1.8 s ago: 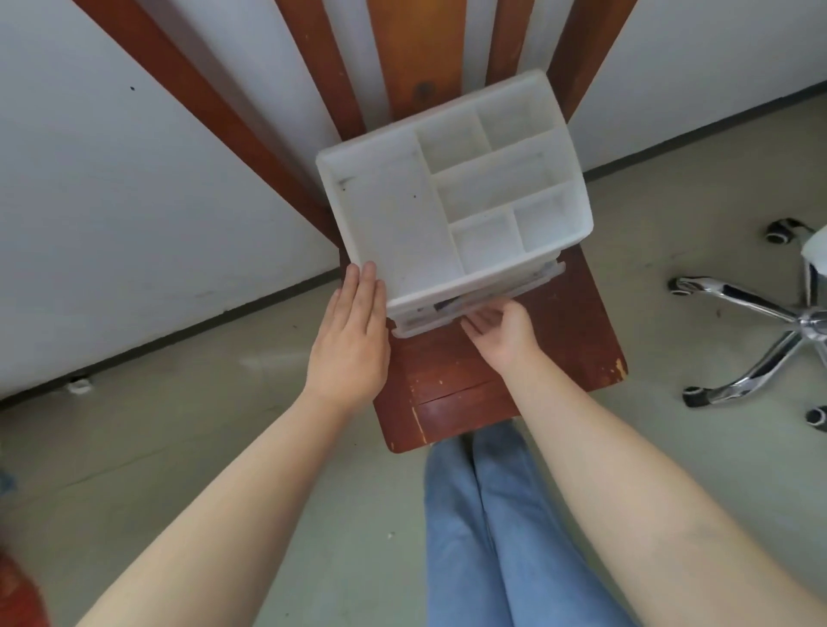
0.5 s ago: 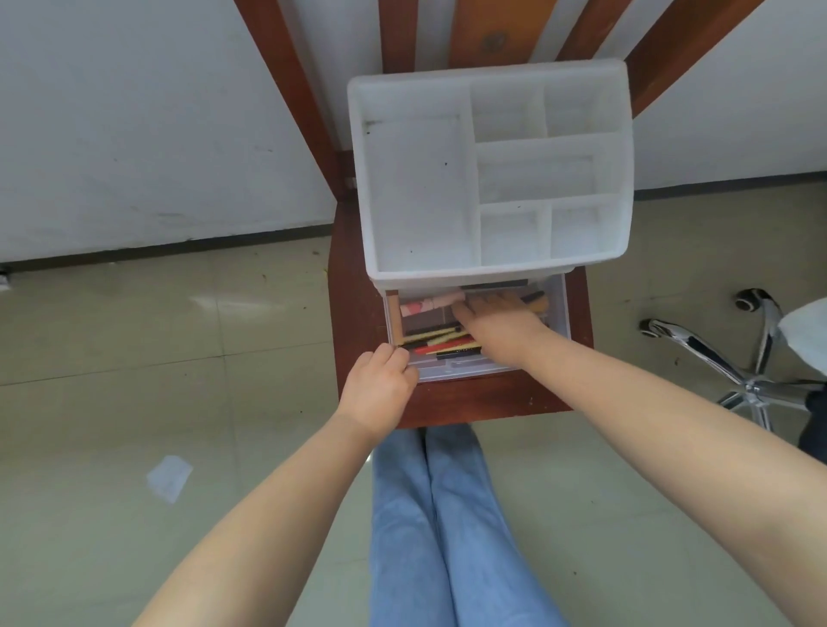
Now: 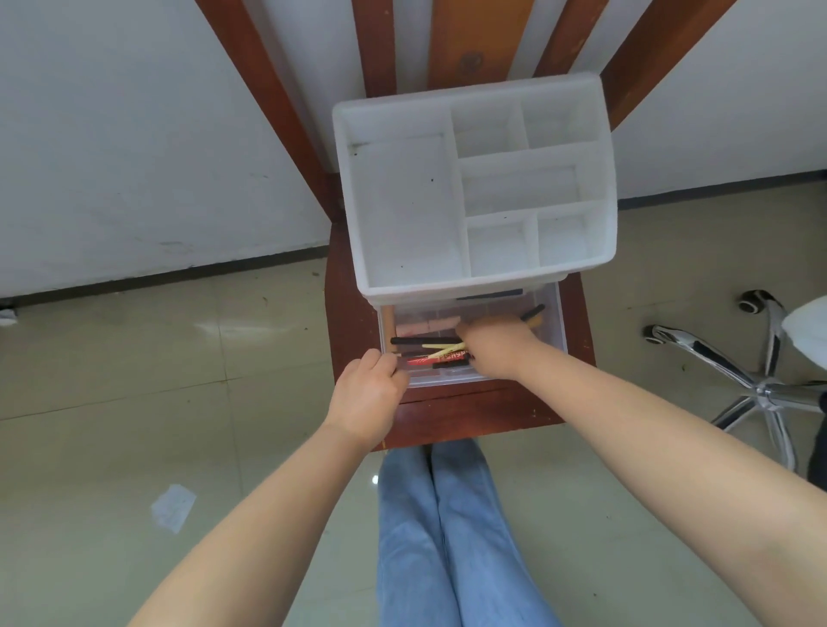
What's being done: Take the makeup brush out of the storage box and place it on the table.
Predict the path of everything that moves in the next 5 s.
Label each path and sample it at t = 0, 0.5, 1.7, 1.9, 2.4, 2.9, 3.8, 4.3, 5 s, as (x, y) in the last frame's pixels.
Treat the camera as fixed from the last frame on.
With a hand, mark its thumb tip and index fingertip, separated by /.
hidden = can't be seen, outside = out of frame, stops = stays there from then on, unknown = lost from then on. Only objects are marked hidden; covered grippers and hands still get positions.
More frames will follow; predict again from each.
bunch of makeup brushes with red pencil: (476, 344) (510, 358) (550, 402) (552, 398) (533, 404) (534, 410) (532, 417) (532, 418) (532, 424)
bunch of pink, navy and silver makeup sticks: (424, 327) (424, 327) (454, 350) (460, 358) (451, 359) (467, 353) (473, 338) (478, 341) (495, 333)
left hand: (359, 428)/(382, 407) (360, 433)/(374, 406) (445, 345)/(429, 313) (458, 334)/(441, 327) (418, 354)/(414, 322) (445, 371)/(452, 361) (464, 347)/(455, 328) (465, 359)/(467, 338) (493, 340)/(484, 322)
right hand: (477, 343)/(464, 334) (484, 358)/(493, 347) (521, 393)/(518, 385) (522, 392)/(524, 390) (520, 400)/(520, 391) (541, 454)/(539, 425) (532, 456)/(539, 424) (532, 459)/(539, 427) (535, 465)/(540, 435)

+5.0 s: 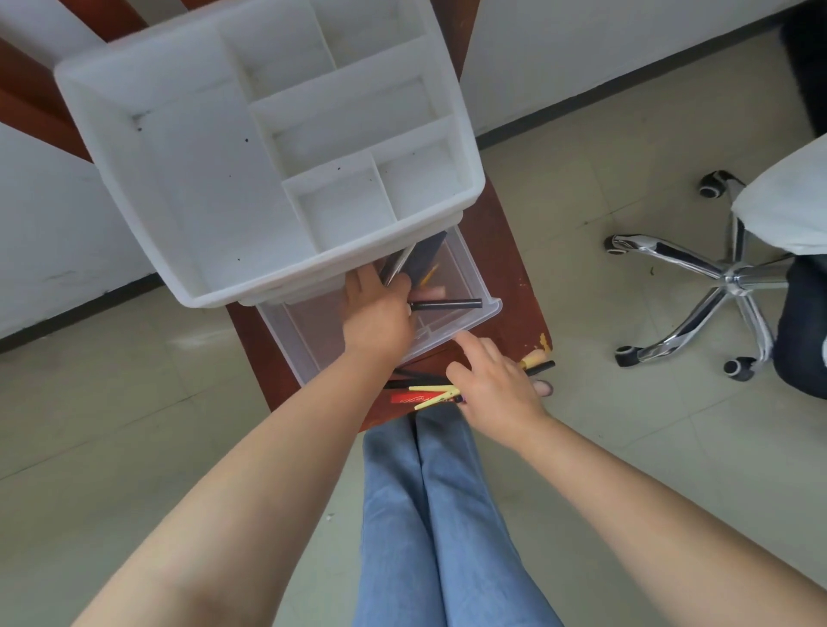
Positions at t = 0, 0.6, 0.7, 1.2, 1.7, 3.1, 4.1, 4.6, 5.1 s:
bunch of makeup brushes with red pencil: (463, 387) (459, 383) (459, 384) (458, 384) (468, 387) (420, 307) (466, 350) (506, 338) (504, 344)
bunch of pink, navy and silver makeup sticks: (411, 295) (406, 289) (404, 292) (378, 315) (309, 362) (301, 382) (356, 409) (375, 407) (329, 416)
left hand: (405, 304)/(394, 286) (401, 311)/(375, 269) (393, 313)/(376, 270) (375, 357)/(373, 295) (335, 403)/(332, 354) (341, 387)/(317, 380) (371, 456)/(337, 441) (376, 466)/(369, 391) (332, 466)/(315, 435)
right hand: (476, 427)/(470, 398) (472, 434)/(466, 399) (472, 436)/(466, 401) (483, 425)/(474, 400) (461, 404)/(460, 390) (421, 318)/(423, 316) (415, 337)/(435, 339) (460, 306)/(473, 322) (456, 335)/(464, 336)

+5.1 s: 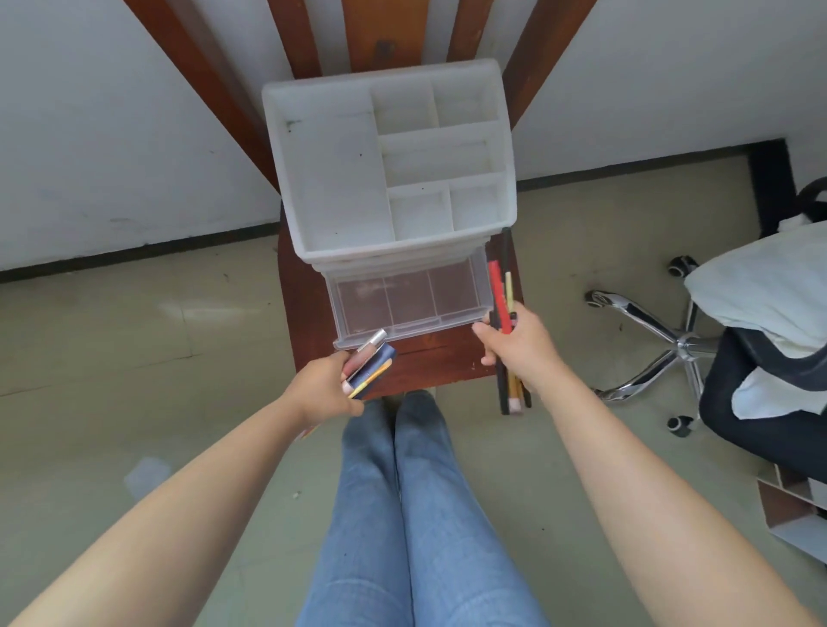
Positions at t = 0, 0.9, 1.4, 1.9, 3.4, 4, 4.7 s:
clear plastic drawer: (410, 300) (403, 269) stops
bunch of makeup brushes with red pencil: (507, 334) (436, 306) (622, 405) outside hidden hidden hidden
bunch of pink, navy and silver makeup sticks: (362, 368) (301, 365) (502, 320) outside hidden hidden hidden
left hand: (357, 406)/(349, 380) (281, 386)/(277, 358) (462, 330)/(470, 297) outside unknown
right hand: (474, 322)/(479, 323) (431, 302)/(398, 256) (596, 382)/(581, 356) outside unknown

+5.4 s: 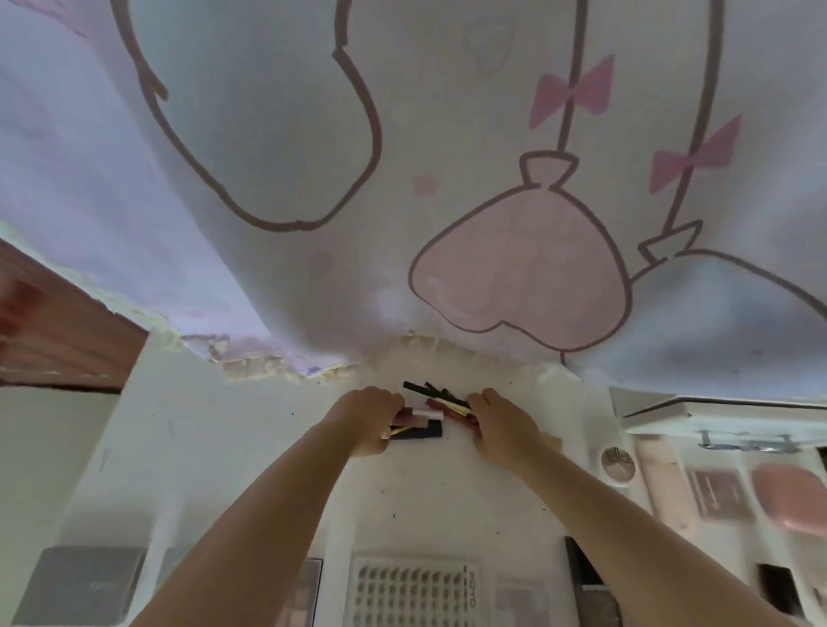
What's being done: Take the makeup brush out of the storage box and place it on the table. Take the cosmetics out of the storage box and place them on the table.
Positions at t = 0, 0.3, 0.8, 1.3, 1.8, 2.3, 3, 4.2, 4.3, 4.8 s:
bunch of makeup brushes with red pencil: (472, 414) (474, 412) (505, 447) (505, 447) hidden hidden hidden hidden hidden hidden
bunch of pink, navy and silver makeup sticks: (408, 424) (408, 427) (382, 463) hidden hidden hidden hidden hidden hidden hidden
left hand: (387, 428)/(395, 411) (400, 447)/(407, 384) (314, 492)/(289, 455) unknown
right hand: (470, 424)/(464, 397) (459, 433)/(466, 383) (407, 453)/(395, 408) unknown

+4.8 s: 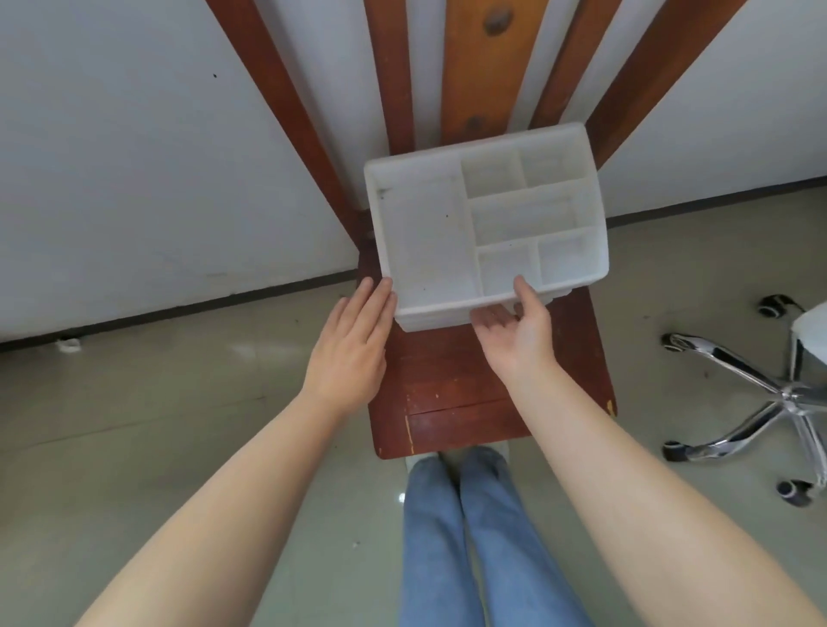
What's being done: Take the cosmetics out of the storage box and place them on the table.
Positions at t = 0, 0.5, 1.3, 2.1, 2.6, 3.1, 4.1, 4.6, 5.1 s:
clear plastic drawer: (476, 312) (500, 359) (503, 359) (476, 346) (476, 345) (472, 349) (470, 353) (484, 385) (478, 388)
gold mascara tube and small bottle: hidden (526, 346) (522, 365) (548, 434) (548, 412) (522, 397) (542, 375) (566, 376) (576, 414)
bunch of small lip gloss and concealer tubes: hidden (452, 375) (452, 375) (511, 375) (543, 368) (522, 390) (530, 443) (566, 468) (546, 478)
left hand: (374, 349)/(385, 300) (403, 376)/(387, 311) (417, 395)/(414, 393) (434, 369)/(462, 332) (439, 365)/(460, 341) (435, 378)/(441, 367) (486, 392)/(471, 379) (510, 434)/(514, 414) (515, 462)/(516, 416)
right hand: (506, 277)/(497, 284) (510, 405)/(517, 399) (513, 361)/(483, 347) (531, 421)/(527, 401) (548, 418)/(543, 416) (539, 405)/(526, 381) (554, 379)/(547, 374) (568, 388)/(567, 387) (567, 423)/(568, 423)

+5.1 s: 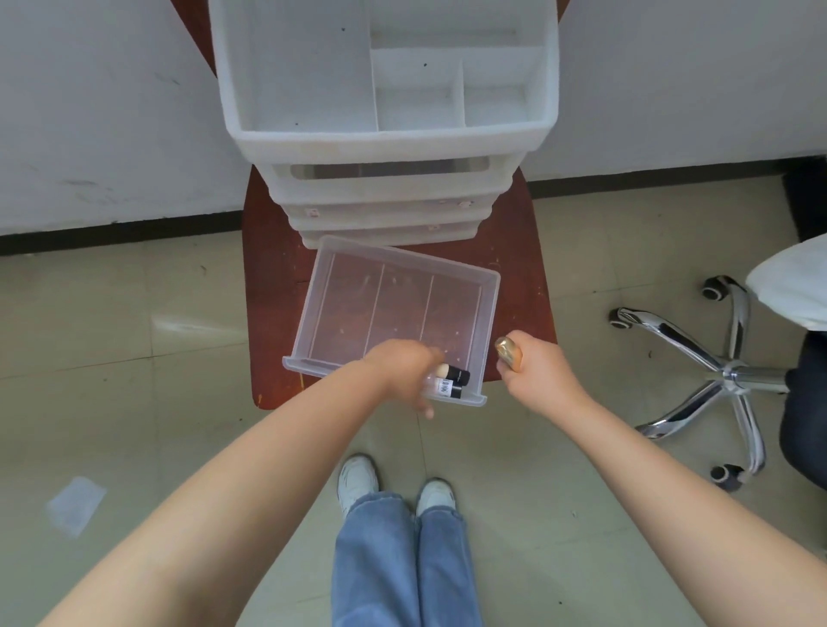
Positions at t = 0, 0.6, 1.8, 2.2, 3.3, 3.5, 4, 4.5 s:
clear plastic drawer: (394, 321) (394, 321) (403, 277) (405, 222) (424, 151) hidden hidden hidden
gold mascara tube and small bottle: (510, 353) (472, 415) (515, 381) (518, 288) (672, 283) outside hidden hidden
bunch of small lip gloss and concealer tubes: (445, 380) (410, 365) (359, 407) (362, 313) (565, 229) outside hidden hidden
left hand: (432, 412)/(440, 359) (400, 406)/(399, 359) (323, 423)/(315, 414) (311, 331)/(303, 318) (519, 209)/(520, 181) outside unknown
right hand: (499, 361)/(500, 361) (440, 396)/(446, 392) (574, 423)/(535, 384) (571, 315)/(534, 286) (716, 272)/(692, 248) outside unknown

